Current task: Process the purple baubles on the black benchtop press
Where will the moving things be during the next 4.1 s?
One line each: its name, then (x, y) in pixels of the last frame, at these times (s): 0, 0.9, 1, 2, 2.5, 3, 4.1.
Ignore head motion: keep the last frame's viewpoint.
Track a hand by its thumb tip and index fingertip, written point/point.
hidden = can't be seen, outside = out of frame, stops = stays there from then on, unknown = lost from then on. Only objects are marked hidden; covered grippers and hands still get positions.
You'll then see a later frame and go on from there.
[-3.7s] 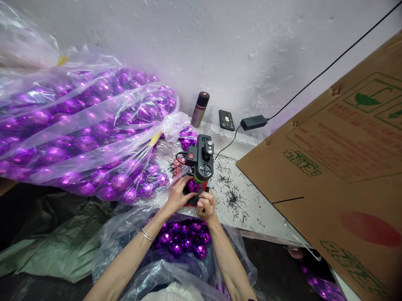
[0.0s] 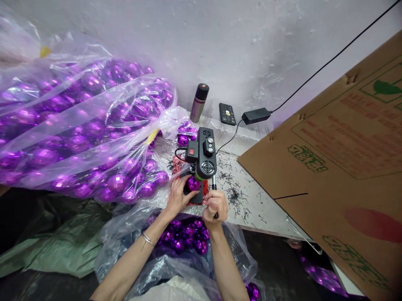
black press lever handle: (215, 207) (211, 208) (209, 206) (225, 203) (221, 204) stops
purple faceted bauble: (193, 184) (194, 185) (194, 185) (176, 253) hidden hidden hidden
purple faceted bauble: hidden hidden hidden hidden hidden (157, 144) (187, 187)
left hand: (196, 189)/(191, 177) (196, 189)/(192, 177) (195, 189)/(192, 177) (172, 183)/(175, 170) (187, 141)/(187, 138) (164, 140)/(162, 134) (190, 188)/(183, 174)
right hand: (214, 203)/(204, 207) (210, 205)/(202, 207) (210, 205)/(201, 207) (222, 190)/(211, 203) (220, 193)/(210, 207) stops

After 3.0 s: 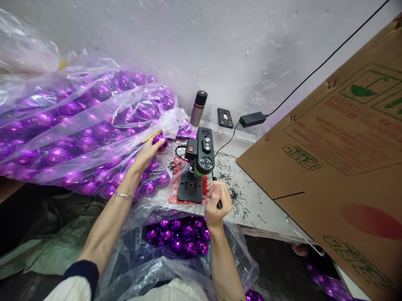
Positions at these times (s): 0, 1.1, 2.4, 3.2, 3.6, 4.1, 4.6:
black press lever handle: (218, 197) (218, 198) (213, 203) (207, 201) (226, 191) (221, 196) (219, 198)
purple faceted bauble: (160, 142) (186, 181) (193, 180) (192, 181) (192, 183) (181, 235) hidden
left hand: (166, 141)/(164, 136) (190, 187)/(184, 174) (196, 190)/(192, 176) (197, 189)/(192, 176) (196, 189)/(192, 176) (178, 166)/(184, 158) (196, 156)/(195, 153)
right hand: (217, 187)/(207, 198) (216, 188)/(207, 200) (212, 199)/(203, 203) (207, 199)/(200, 203) (224, 177)/(214, 193) (220, 184)/(210, 198) (218, 188)/(207, 200)

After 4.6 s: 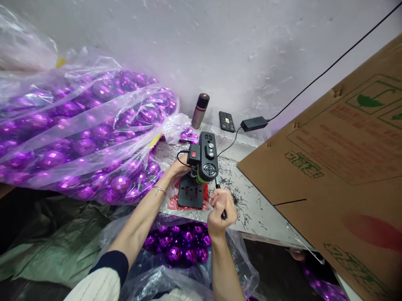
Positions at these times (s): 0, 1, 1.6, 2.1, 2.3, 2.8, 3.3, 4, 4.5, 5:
purple faceted bauble: hidden (174, 175) (183, 188) (193, 187) (192, 187) (191, 184) (187, 184) (195, 187) stops
left hand: (196, 160)/(195, 157) (177, 170)/(173, 165) (190, 192)/(182, 176) (195, 193)/(192, 179) (194, 193)/(191, 179) (194, 191)/(189, 175) (189, 190)/(185, 175) (197, 193)/(191, 178) stops
right hand: (221, 196)/(210, 209) (221, 195)/(211, 208) (221, 195)/(210, 207) (220, 196)/(211, 208) (221, 196)/(210, 208) (221, 196)/(210, 208) (220, 196)/(210, 208) (220, 197)/(210, 209) (215, 205)/(204, 211) (216, 205)/(206, 212)

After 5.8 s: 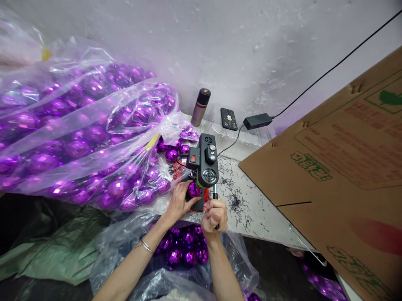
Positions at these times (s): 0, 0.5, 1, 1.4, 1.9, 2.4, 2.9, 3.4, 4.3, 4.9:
black press lever handle: (216, 217) (211, 213) (230, 207) (224, 211) (222, 213) (224, 214) (224, 215) (224, 215) (216, 217) (216, 217)
purple faceted bauble: (195, 190) (194, 190) (194, 193) (183, 231) hidden hidden hidden hidden hidden hidden
purple faceted bauble: hidden hidden hidden hidden (170, 152) (190, 188) (191, 189) (188, 188) (194, 190) (194, 191)
left hand: (198, 196)/(192, 181) (197, 195)/(193, 181) (197, 195)/(193, 181) (180, 181)/(177, 165) (175, 152)/(169, 149) (194, 194)/(188, 180) (193, 196)/(188, 181) (191, 194)/(187, 179) (197, 196)/(193, 181) (197, 197)/(193, 182)
right hand: (217, 214)/(205, 217) (211, 214)/(202, 216) (227, 198)/(215, 212) (223, 202)/(211, 215) (221, 203)/(210, 216) (223, 202)/(211, 213) (222, 203)/(212, 216) (222, 202)/(212, 214) (217, 211)/(205, 217) (216, 214)/(205, 218)

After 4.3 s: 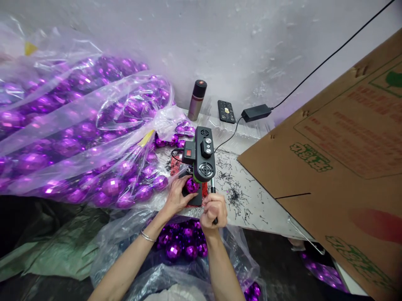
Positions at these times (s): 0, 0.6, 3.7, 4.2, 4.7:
black press lever handle: (214, 212) (214, 211) (224, 202) stops
large clear bag of purple baubles: (84, 130) (84, 130) (62, 109) (65, 111) hidden
right hand: (214, 206)/(202, 211) (214, 208)/(203, 212) (92, 173)/(98, 174) (97, 170)/(98, 162) (140, 202)/(144, 184)

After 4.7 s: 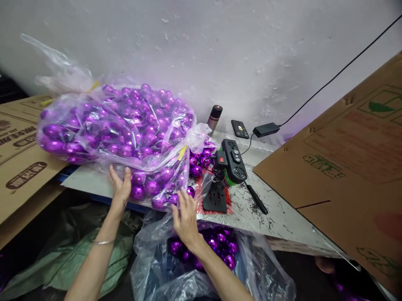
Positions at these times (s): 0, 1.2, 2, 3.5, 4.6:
black press lever handle: (258, 200) (258, 200) (258, 200) (258, 200) (247, 213)
large clear bag of purple baubles: hidden (130, 131) (137, 131) (143, 130) (143, 130)
right hand: (173, 208)/(177, 190) (171, 218)/(164, 207) (189, 215)/(189, 200) (218, 241)/(213, 229) (246, 209)/(237, 215)

